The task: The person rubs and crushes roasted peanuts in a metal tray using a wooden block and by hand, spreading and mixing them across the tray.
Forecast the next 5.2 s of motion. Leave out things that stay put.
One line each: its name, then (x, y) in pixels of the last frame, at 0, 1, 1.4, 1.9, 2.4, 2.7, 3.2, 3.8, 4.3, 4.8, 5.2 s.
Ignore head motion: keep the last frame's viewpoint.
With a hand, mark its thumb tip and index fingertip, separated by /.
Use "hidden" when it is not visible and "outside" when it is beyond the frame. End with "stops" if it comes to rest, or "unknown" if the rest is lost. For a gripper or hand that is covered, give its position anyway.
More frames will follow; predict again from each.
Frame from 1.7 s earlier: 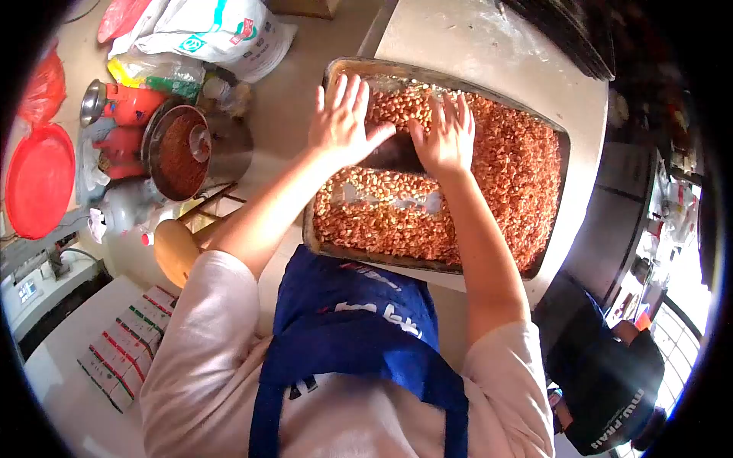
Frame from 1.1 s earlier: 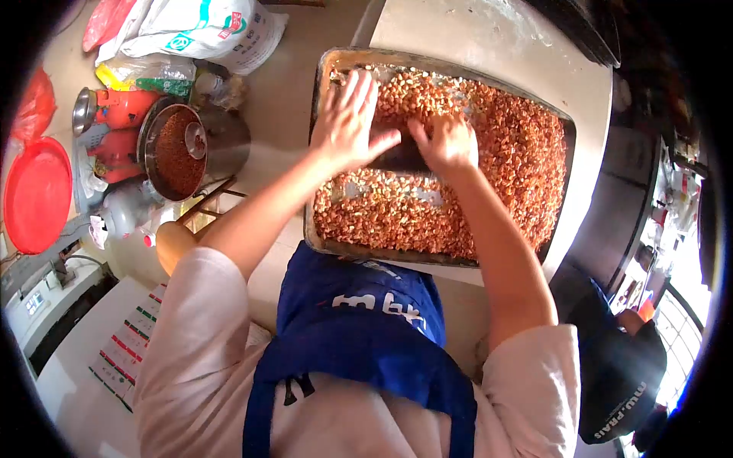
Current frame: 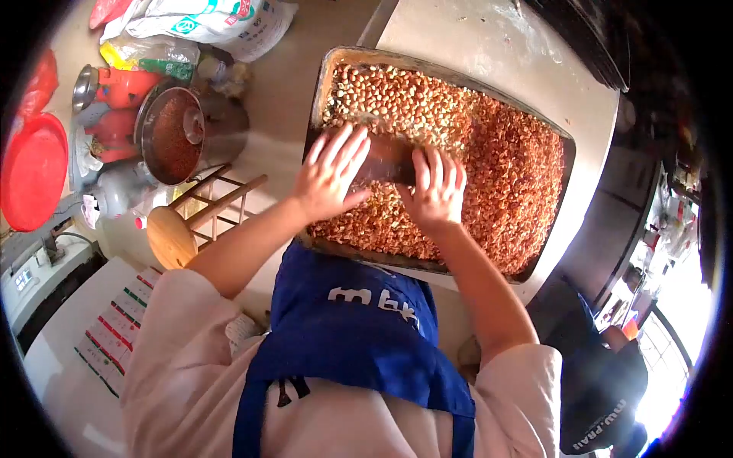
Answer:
dark wooden rolling pin: (384, 159) (384, 162) (384, 146) (385, 150) (368, 183) (368, 183) (368, 183) (368, 183) (380, 179) (380, 164) (378, 160)
left hand: (376, 183)/(367, 127) (349, 182)/(370, 139) (384, 157)/(368, 102) (373, 173)/(376, 119) (381, 81)/(373, 61) (400, 84)/(399, 71) (380, 103)/(384, 88) (370, 150)/(377, 131) (350, 207)/(369, 156) (372, 156)/(354, 111) (375, 153)/(356, 101)
right hand: (399, 176)/(420, 142) (407, 193)/(417, 152) (401, 144)/(428, 109) (397, 159)/(418, 137) (427, 86)/(432, 74) (402, 102)/(407, 74) (402, 117)/(398, 101) (386, 168)/(396, 144) (397, 216)/(408, 163) (396, 156)/(419, 143) (399, 150)/(418, 141)

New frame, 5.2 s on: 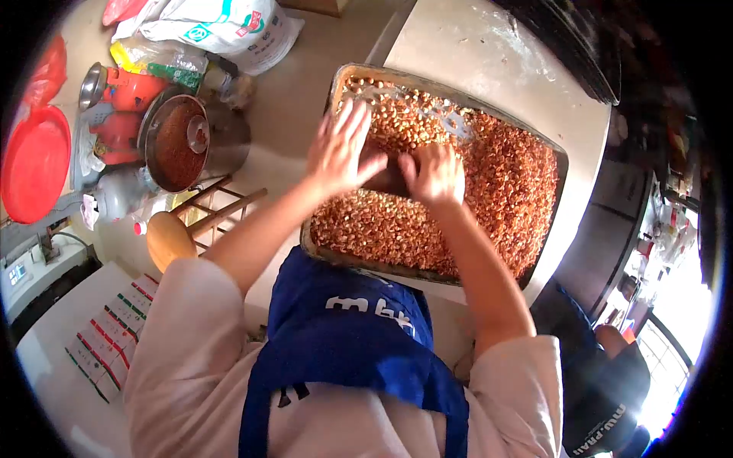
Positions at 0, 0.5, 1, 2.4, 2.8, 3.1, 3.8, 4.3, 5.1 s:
dark wooden rolling pin: (383, 173) (385, 167) (389, 155) (391, 182) (387, 183) (411, 107) (401, 131) (406, 104) (385, 164)
left hand: (382, 165)/(366, 115) (357, 187)/(377, 139) (385, 181)/(372, 121) (391, 124)/(394, 106) (362, 204)/(382, 158) (375, 125)/(401, 80) (368, 147)/(395, 103) (407, 75)/(389, 31) (376, 187)/(381, 130)
right hand: (404, 163)/(422, 155) (404, 196)/(415, 154) (403, 166)/(425, 138) (407, 131)/(407, 108) (413, 207)/(415, 161) (436, 140)/(440, 90) (426, 157)/(430, 109) (420, 86)/(439, 86) (394, 180)/(415, 143)

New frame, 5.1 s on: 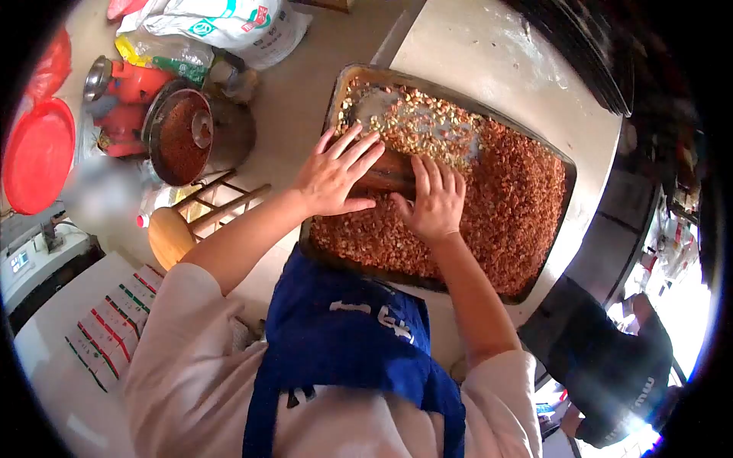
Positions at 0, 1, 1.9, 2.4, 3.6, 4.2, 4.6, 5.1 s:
dark wooden rolling pin: (387, 172) (377, 211) (396, 158) (394, 161) (397, 128) (387, 164) (394, 163) (406, 111)
left hand: (377, 195)/(383, 137) (352, 231)/(364, 193) (362, 172)/(386, 126) (379, 189)/(375, 129) (397, 95)/(364, 46) (387, 96)/(391, 87) (394, 127)/(390, 118) (394, 105)/(386, 66)
right hand: (396, 188)/(418, 151) (394, 240)/(409, 203) (413, 188)/(433, 142) (409, 175)/(433, 155) (416, 101)/(444, 90) (413, 191)/(424, 148) (417, 192)/(426, 143) (420, 117)/(448, 93)

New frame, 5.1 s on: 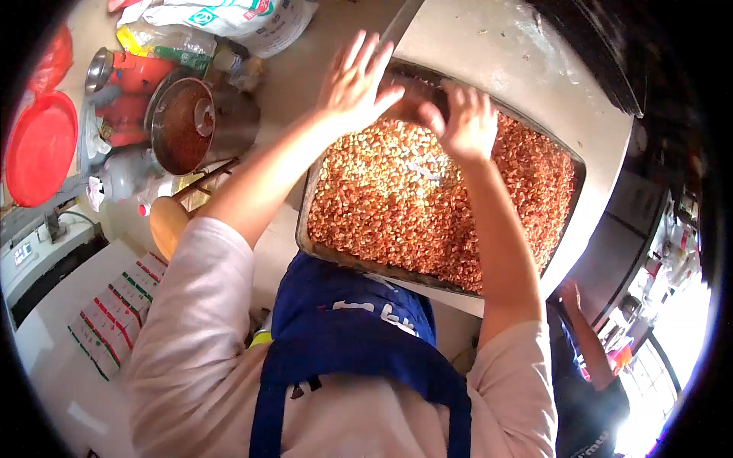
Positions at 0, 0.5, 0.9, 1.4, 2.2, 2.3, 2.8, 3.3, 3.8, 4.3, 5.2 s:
dark wooden rolling pin: (408, 101) (405, 135) (388, 216) (409, 169) (337, 228) (336, 224) (494, 226) (621, 133) (610, 123) stops
left hand: (396, 94)/(388, 53) (357, 144)/(383, 97) (361, 248)/(368, 202) (386, 181)/(414, 136) (333, 251)/(334, 222) (333, 243)/(335, 225) (450, 263)/(463, 207) (376, 253)/(360, 221) (332, 234)/(290, 213) (243, 234)/(238, 204) (208, 64)/(221, 46)
right hand: (423, 107)/(454, 83) (429, 171)/(445, 123) (401, 250)/(423, 211) (443, 142)/(470, 123) (439, 181)/(457, 168) (430, 189)/(445, 174) (466, 250)/(498, 205) (606, 125)/(629, 136) (594, 113)/(619, 128) (539, 157)/(555, 152) (452, 111)/(478, 118)

